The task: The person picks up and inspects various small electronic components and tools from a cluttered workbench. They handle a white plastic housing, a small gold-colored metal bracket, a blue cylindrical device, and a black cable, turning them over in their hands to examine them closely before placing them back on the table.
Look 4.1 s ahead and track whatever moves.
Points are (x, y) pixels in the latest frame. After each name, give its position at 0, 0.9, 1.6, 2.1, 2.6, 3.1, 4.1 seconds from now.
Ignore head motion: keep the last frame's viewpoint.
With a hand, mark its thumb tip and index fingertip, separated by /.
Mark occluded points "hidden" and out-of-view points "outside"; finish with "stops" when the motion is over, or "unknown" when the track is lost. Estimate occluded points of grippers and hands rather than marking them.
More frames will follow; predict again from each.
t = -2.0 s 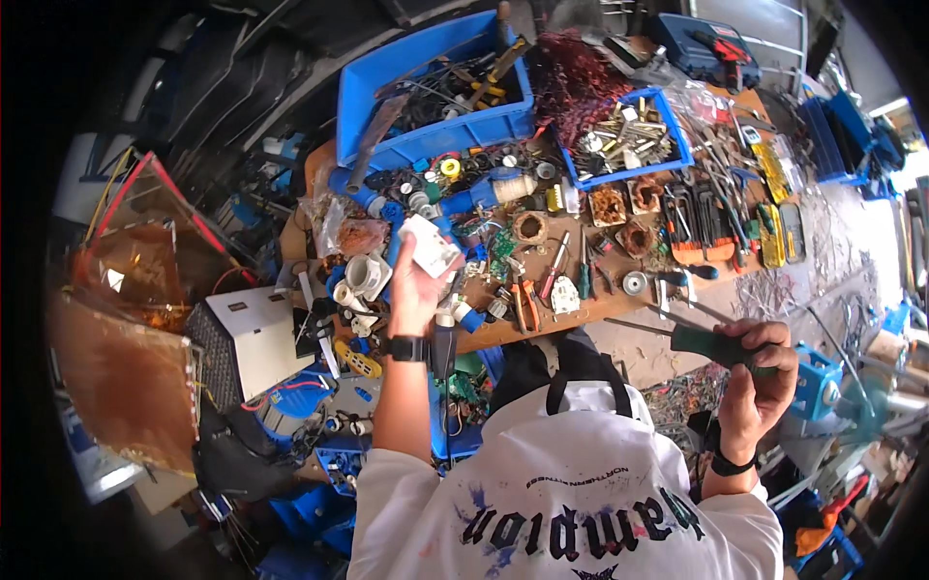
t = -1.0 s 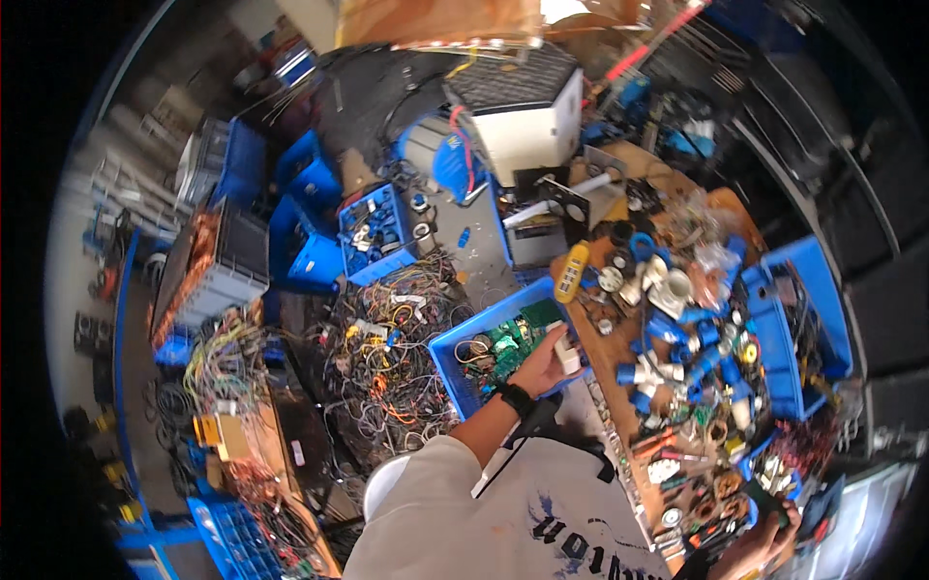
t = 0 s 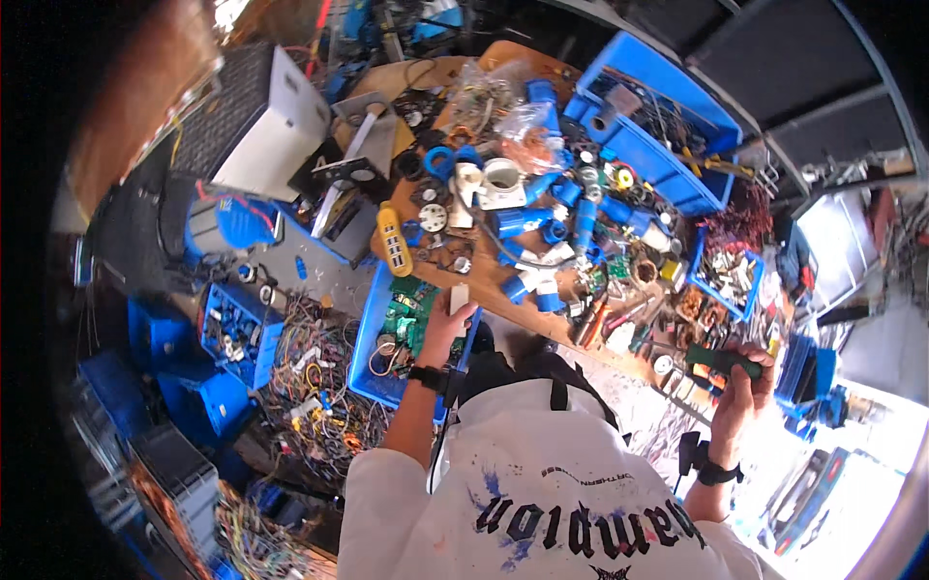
white plastic housing half with red button: (459, 300) (626, 335) (624, 346) (626, 349) (620, 347) (615, 352) (623, 324)
white plastic housing back cover: (621, 338) hidden hidden hidden hidden (624, 351) (725, 352)
green-handled screwdriver: (711, 358) (739, 412) (717, 384) (663, 345) (649, 333) stops
left hand: (474, 304)/(464, 292) (633, 353)/(625, 316) (623, 361)/(627, 327) (623, 361)/(628, 335) (621, 362)/(625, 332) (617, 367)/(623, 336) (602, 272)/(635, 271)
right hand: (738, 370)/(751, 358) (746, 428)/(755, 425) (732, 400)/(732, 397) (672, 358)/(663, 352) (646, 354)/(641, 351) (623, 361)/(630, 340) (759, 360)/(731, 332)

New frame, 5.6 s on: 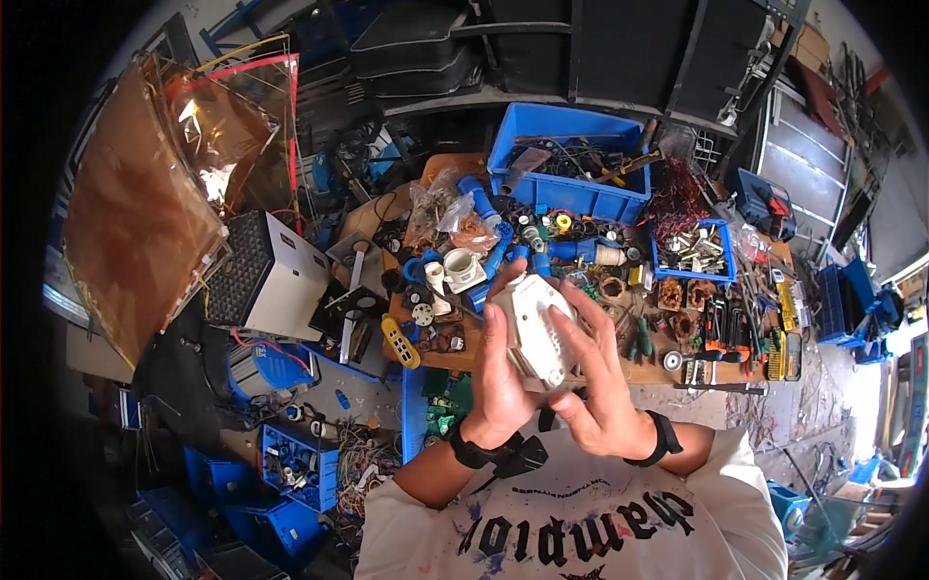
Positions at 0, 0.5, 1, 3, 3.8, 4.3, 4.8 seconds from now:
white plastic housing half with red button: (515, 331) (513, 339) (516, 336) (497, 334) (499, 327) (511, 349) (640, 343)
white plastic housing back cover: (539, 329) (539, 327) (543, 334) (530, 337) (530, 330) (545, 352) (662, 344)
left hand: (477, 305)/(522, 267) (468, 289)/(528, 256) (483, 301)/(530, 265) (460, 327)/(505, 271) (463, 313)/(505, 271) (485, 364)/(515, 285) (649, 372)/(649, 283)
right hand: (547, 403)/(555, 308) (562, 388)/(570, 314) (534, 409)/(556, 310) (537, 396)/(543, 329) (536, 393)/(532, 325) (544, 407)/(554, 347) (643, 401)/(666, 343)

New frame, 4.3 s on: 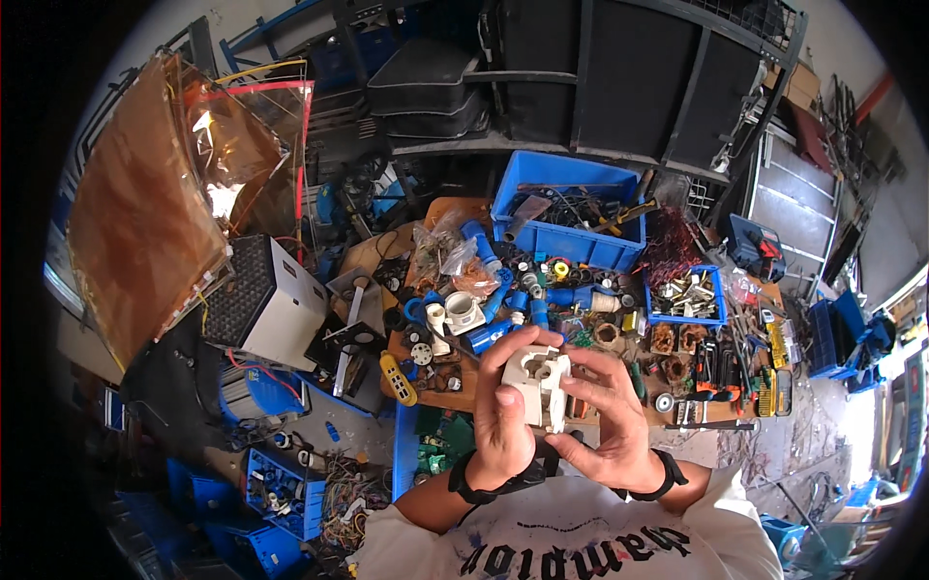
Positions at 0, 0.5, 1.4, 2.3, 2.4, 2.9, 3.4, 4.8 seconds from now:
white plastic housing half with red button: (523, 386) (637, 380) (686, 350) (655, 338) (623, 334) (457, 430) (441, 519) hidden
white plastic housing back cover: (553, 389) (657, 380) (694, 368) (667, 360) (636, 354) (463, 432) (442, 516) hidden
left hand: (502, 397)/(528, 329) (647, 404)/(646, 327) (706, 365)/(677, 327) (658, 367)/(640, 344) (627, 356)/(618, 335) (465, 429)/(461, 423) (435, 515)/(437, 512) (427, 505)/(432, 503)
right hand: (549, 439)/(561, 384) (639, 433)/(660, 380) (701, 391)/(702, 349) (693, 379)/(684, 346) (690, 370)/(682, 336) (687, 360)/(679, 352) (576, 356)/(573, 355) (586, 388)/(583, 379)

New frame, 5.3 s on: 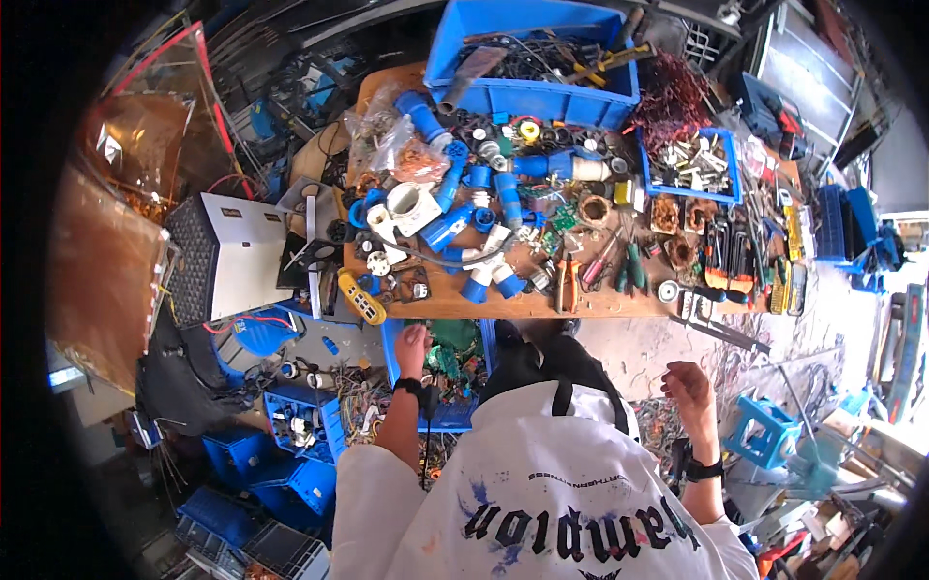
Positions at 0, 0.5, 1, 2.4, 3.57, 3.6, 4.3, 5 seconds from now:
green circuit board assembly with wires: (563, 217) (563, 217) (563, 217) (565, 215) (512, 218) (511, 217) (526, 199) (527, 229)
left hand: (421, 327)/(420, 327) (494, 271)/(486, 263) (490, 261)/(487, 253) (561, 253)/(572, 238) (476, 224)/(473, 215) (474, 223)/(472, 214) (507, 234)/(510, 222) (515, 280)/(503, 273)
right hand: (672, 378)/(670, 369) (672, 374)/(671, 365) (663, 385)/(661, 378) (606, 383)/(601, 383) (603, 356)/(600, 353) (602, 354)/(600, 352) (597, 339)/(594, 337) (594, 334)/(590, 333)

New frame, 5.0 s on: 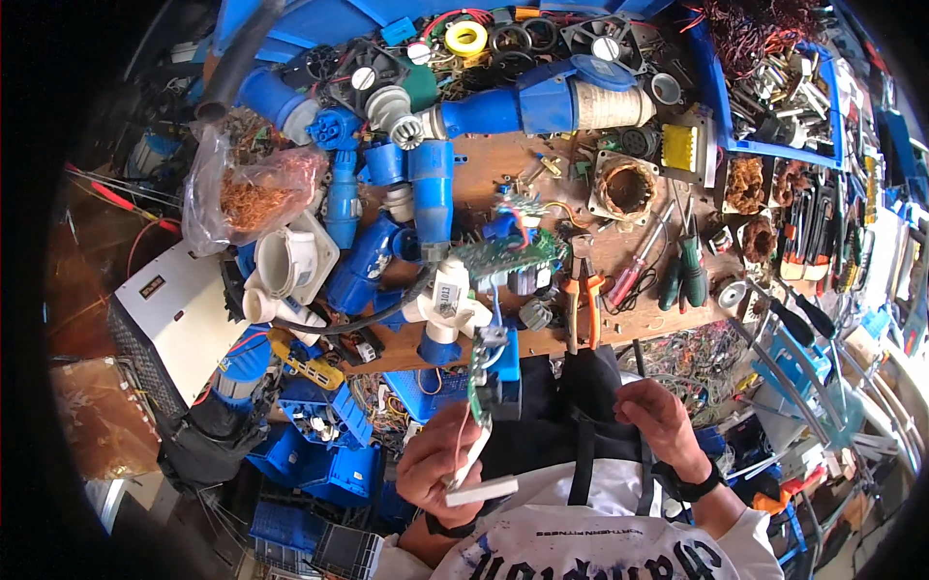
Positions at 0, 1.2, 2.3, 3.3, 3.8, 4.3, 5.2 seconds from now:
green circuit board assembly with wires: (493, 326) (553, 287) (597, 275) (597, 275) (597, 275) hidden hidden
small gold-colored metal bracket: (544, 165) (544, 165) (555, 186) hidden hidden hidden hidden
left hand: (487, 456)/(461, 452) (487, 266)/(489, 240) (542, 198)/(540, 175) unknown
right hand: (627, 406)/(621, 396) (660, 309)/(632, 296) (659, 371)/(642, 354) unknown

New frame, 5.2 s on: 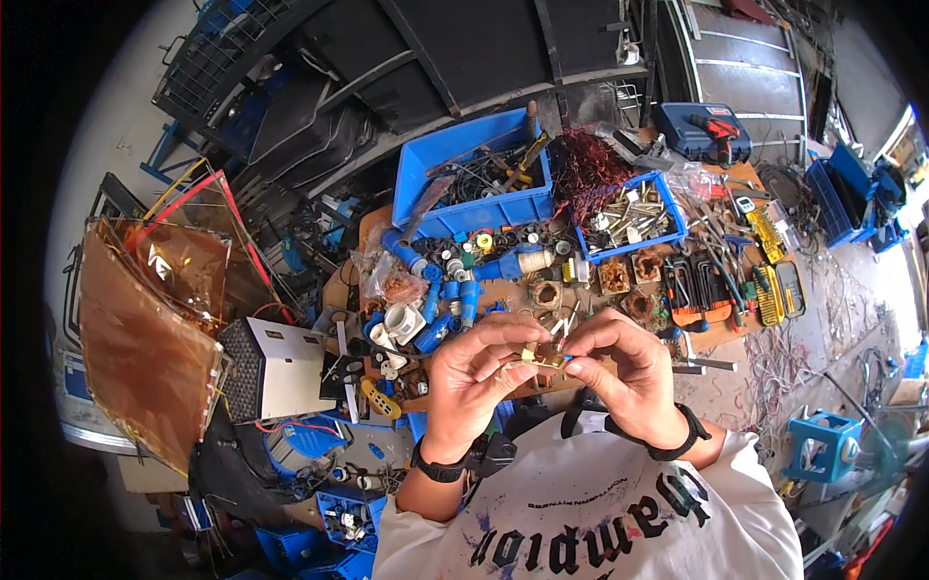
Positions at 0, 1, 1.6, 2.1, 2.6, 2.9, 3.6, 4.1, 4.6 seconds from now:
small gold-colored metal bracket: (543, 358) (552, 371) (548, 345) (543, 343) stops
left hand: (533, 370)/(532, 334) (540, 369)/(538, 340) (537, 353)/(541, 322) (533, 352)/(536, 314) (532, 352)/(536, 316) (534, 354)/(537, 318) (531, 351)/(534, 316) stops
right hand: (565, 368)/(569, 356) (568, 371)/(575, 349) (569, 364)/(572, 347) (566, 361)/(575, 352) (563, 359)/(572, 353) (560, 362)/(568, 356) (560, 355)/(565, 351) (562, 350)/(569, 346) (565, 347)/(569, 346)

